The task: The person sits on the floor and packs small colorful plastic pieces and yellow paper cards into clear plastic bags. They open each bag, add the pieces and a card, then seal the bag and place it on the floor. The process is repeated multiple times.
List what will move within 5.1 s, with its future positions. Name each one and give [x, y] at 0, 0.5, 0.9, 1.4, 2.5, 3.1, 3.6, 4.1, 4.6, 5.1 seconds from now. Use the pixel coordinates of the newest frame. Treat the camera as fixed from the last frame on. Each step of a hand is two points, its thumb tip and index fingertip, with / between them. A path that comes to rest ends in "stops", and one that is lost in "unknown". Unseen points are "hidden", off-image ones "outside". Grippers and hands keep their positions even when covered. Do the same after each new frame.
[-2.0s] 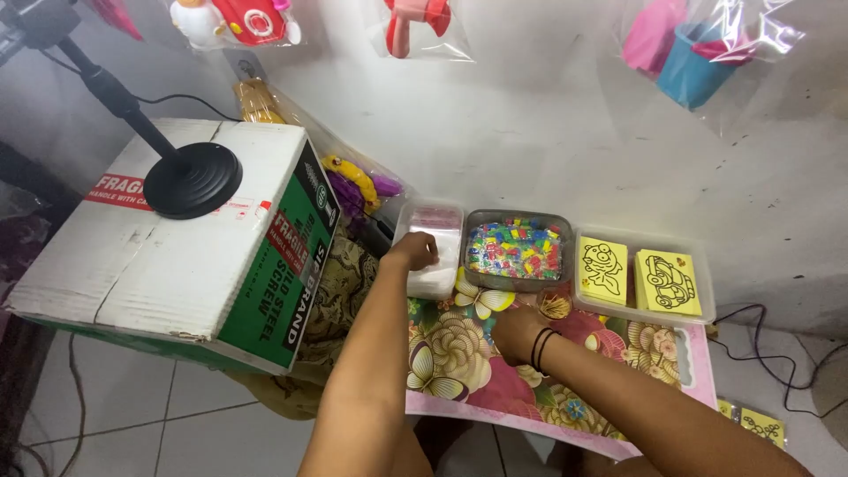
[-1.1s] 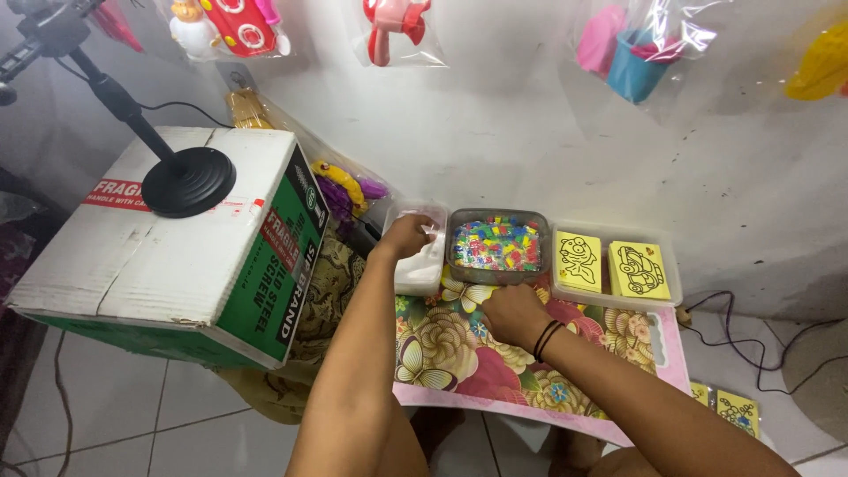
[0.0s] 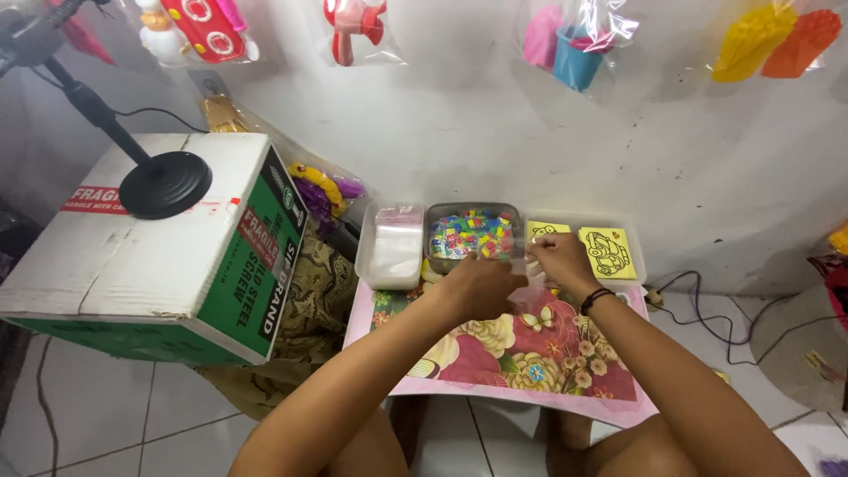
clear plastic bag: [525, 276] [495, 273] [497, 270] [496, 251] [494, 248] [494, 248] [492, 250] stops
yellow fish drawing card: [547, 235] [547, 235] [547, 235] [547, 235] [547, 235] [547, 235] [547, 235] [548, 237] [551, 233] [559, 210]
left hand: [509, 309]/[520, 287] [486, 274]/[474, 234] [489, 263]/[482, 248] [478, 260]/[468, 258] [477, 251]/[478, 243] [474, 247]/[475, 248] [471, 247]/[471, 247] [470, 245]/[468, 244] stops
right hand: [534, 252]/[532, 252] [505, 260]/[499, 251] [517, 259]/[513, 251] [524, 236]/[524, 239] [517, 235]/[504, 262] [562, 212]/[518, 236] [555, 261]/[559, 250] [563, 257]/[571, 248] [568, 256]/[574, 240] [591, 213]/[584, 195]

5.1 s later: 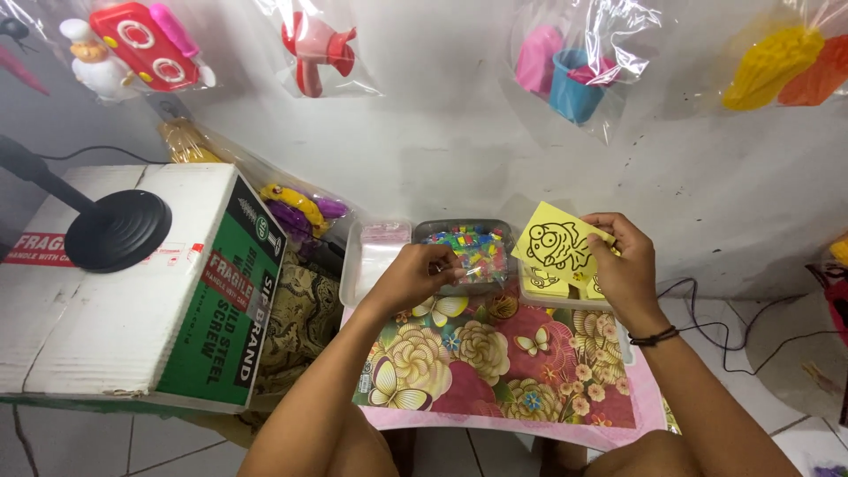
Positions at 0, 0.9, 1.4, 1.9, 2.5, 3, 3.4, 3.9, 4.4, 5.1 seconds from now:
clear plastic bag: [482, 282] [484, 295] [485, 297] [495, 295] [499, 283] [494, 276] [488, 280] [483, 283] [477, 287] [476, 282]
yellow fish drawing card: [560, 245] [538, 270] [517, 283] [505, 290] [500, 277] [492, 271] [483, 278] [475, 283] [465, 293] [464, 291]
left hand: [459, 277]/[457, 274] [459, 279]/[462, 280] [466, 287]/[468, 288] [466, 290]/[464, 293] [461, 285]/[465, 284] [460, 282]/[456, 286] [460, 285]/[462, 284] stops
right hand: [592, 238]/[584, 218] [563, 250]/[550, 238] [544, 261]/[526, 249] [530, 267]/[521, 242] [548, 246]/[546, 225] [538, 254]/[533, 239] [530, 261]/[521, 246] [522, 268]/[513, 251] [511, 276]/[504, 253] [514, 274]/[516, 243]

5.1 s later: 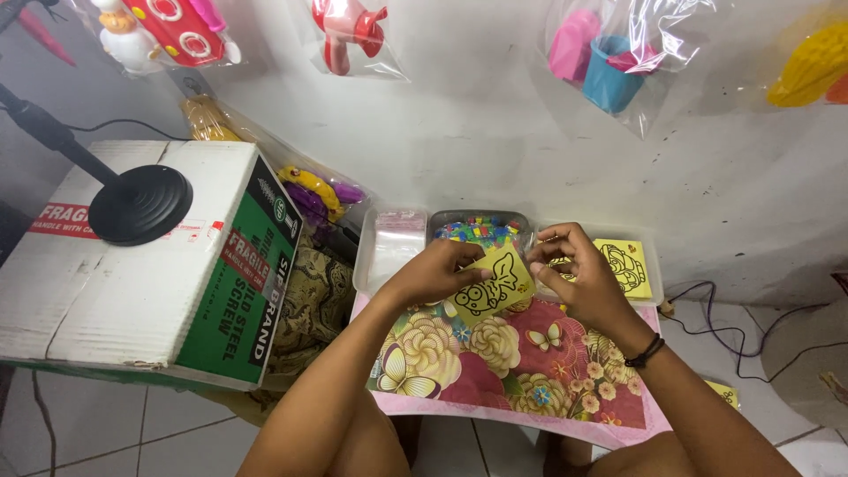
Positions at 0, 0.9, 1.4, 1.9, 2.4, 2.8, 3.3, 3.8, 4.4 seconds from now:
clear plastic bag: [496, 276] [474, 249] stops
yellow fish drawing card: [489, 284] [465, 255] stops
left hand: [483, 276]/[483, 275] [467, 247]/[461, 241] [458, 242]/[454, 235] [464, 248]/[460, 239] [465, 250]/[460, 243] stops
right hand: [536, 269]/[539, 237] [544, 258]/[544, 231] [507, 278]/[514, 271] [495, 280]/[509, 270] [497, 281]/[517, 278] [497, 274]/[517, 281] [498, 276]/[507, 274] [529, 275]/[514, 265] [525, 268]/[512, 262]

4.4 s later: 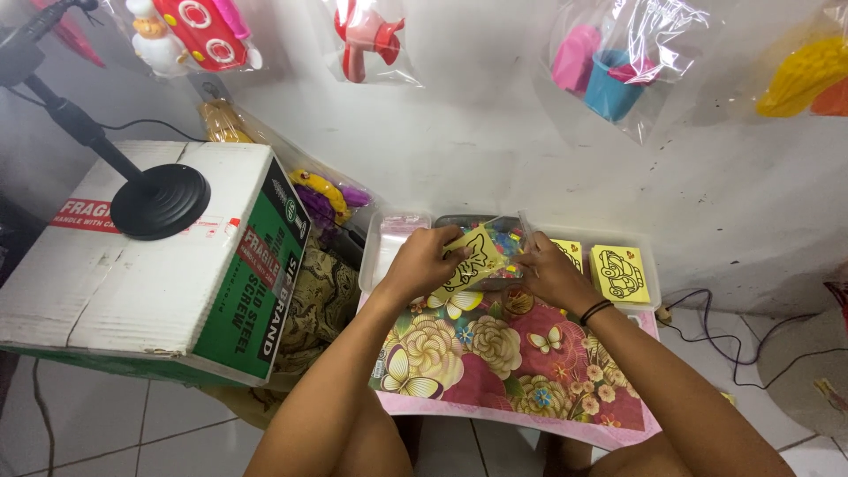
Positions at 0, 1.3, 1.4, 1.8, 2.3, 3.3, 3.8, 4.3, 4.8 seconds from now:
clear plastic bag: [482, 253] [482, 271] [486, 277] [495, 298] [494, 298] [496, 299] [494, 297] [492, 308] [496, 317]
yellow fish drawing card: [469, 261] [468, 279] [471, 286] [484, 303] [484, 304] [484, 304] [483, 302] [482, 314] [482, 323]
bunch of small colorful plastic pieces: hidden [544, 246] [549, 250] [530, 276] [528, 281] [527, 289] [514, 279] [507, 276] [501, 302]
left hand: [464, 256]/[463, 248] [468, 263]/[464, 259] [472, 273]/[471, 267] [482, 287]/[485, 285] [484, 288]/[485, 285] [489, 279]/[483, 293] [487, 279]/[483, 287] [492, 297]/[489, 292] [488, 308]/[490, 302]
right hand: [527, 272]/[513, 267] [558, 246]/[566, 226] [554, 253]/[562, 228] [535, 275]/[535, 241] [545, 281]/[537, 243] [543, 286]/[538, 247] [532, 282]/[535, 245] [508, 292]/[511, 256] [514, 308]/[505, 297]

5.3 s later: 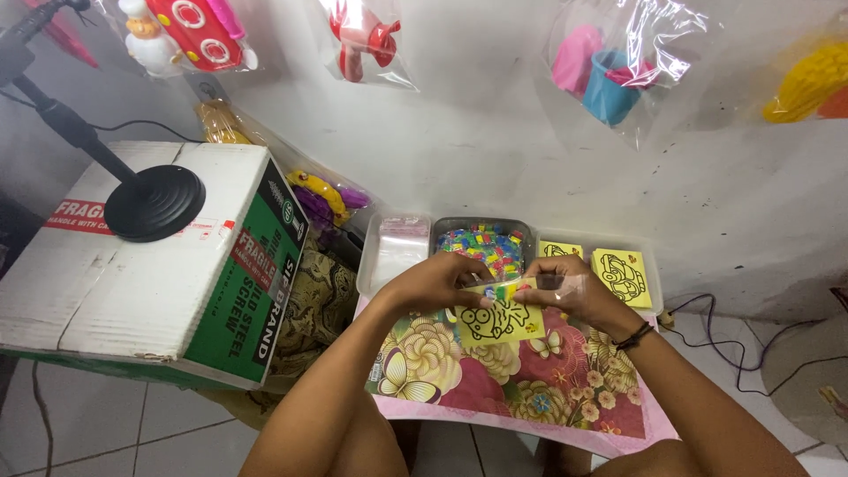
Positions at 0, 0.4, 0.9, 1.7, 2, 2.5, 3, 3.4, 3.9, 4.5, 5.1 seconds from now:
clear plastic bag: [511, 307] [510, 312] [510, 313] [511, 315] [514, 314] [499, 285] [494, 274] [492, 277] [492, 278] [492, 279] [499, 252]
yellow fish drawing card: [500, 313] [498, 316] [499, 317] [502, 319] [505, 318] [491, 290] [485, 279] [483, 282] [483, 283] [483, 284] [490, 259]
bunch of small colorful plastic pieces: [501, 291] [499, 291] [496, 291] [494, 290] [490, 290] [474, 267] [463, 259] [462, 260] [464, 261] [465, 262] [462, 243]
left hand: [483, 303]/[487, 287] [481, 303]/[491, 286] [484, 304]/[490, 288] [487, 304]/[494, 287] [489, 307]/[496, 290] [480, 281]/[482, 265] [471, 272]/[472, 254] [469, 273]/[470, 256] [470, 274]/[473, 258] [471, 275]/[472, 259] [474, 258]/[470, 240]
right hand: [519, 301]/[523, 296] [521, 298]/[518, 293] [514, 296]/[514, 291] [513, 295]/[514, 292] [508, 292]/[516, 292] [538, 256]/[529, 267] [534, 318]/[517, 304] [539, 323]/[526, 310] [530, 328]/[522, 312] [522, 329]/[541, 325] [499, 316]/[499, 316]

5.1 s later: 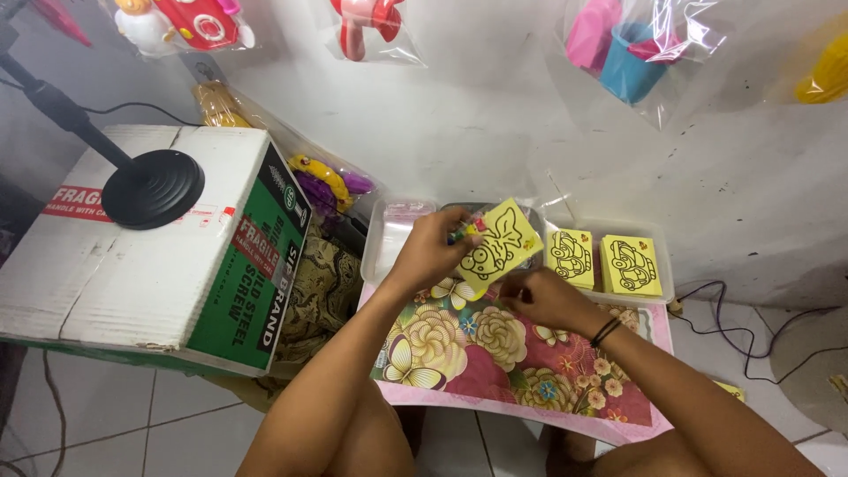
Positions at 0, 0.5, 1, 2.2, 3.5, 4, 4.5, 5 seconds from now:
clear plastic bag: [507, 238] [507, 240] [507, 246] [509, 249] [523, 283] [525, 291] [521, 300] [517, 294]
yellow fish drawing card: [498, 246] [498, 248] [500, 253] [500, 256] [512, 289] [513, 296] [510, 306] [506, 299]
bunch of small colorful plastic pieces: [469, 229] [472, 231] [475, 233] [476, 235] [493, 261] [489, 269] [493, 280] [488, 275]
left hand: [481, 245]/[477, 226] [483, 245]/[478, 225] [483, 247]/[479, 229] [485, 250]/[483, 230] [494, 280]/[494, 262] [496, 285]/[496, 273] [513, 305]/[506, 291] [504, 299]/[510, 287]
right hand: [506, 304]/[506, 304] [465, 334]/[466, 333] [474, 350]/[475, 347] [487, 340]/[487, 343] [577, 260]/[570, 254] [546, 290]/[537, 290] [534, 295]/[536, 296] [559, 286]/[556, 272]

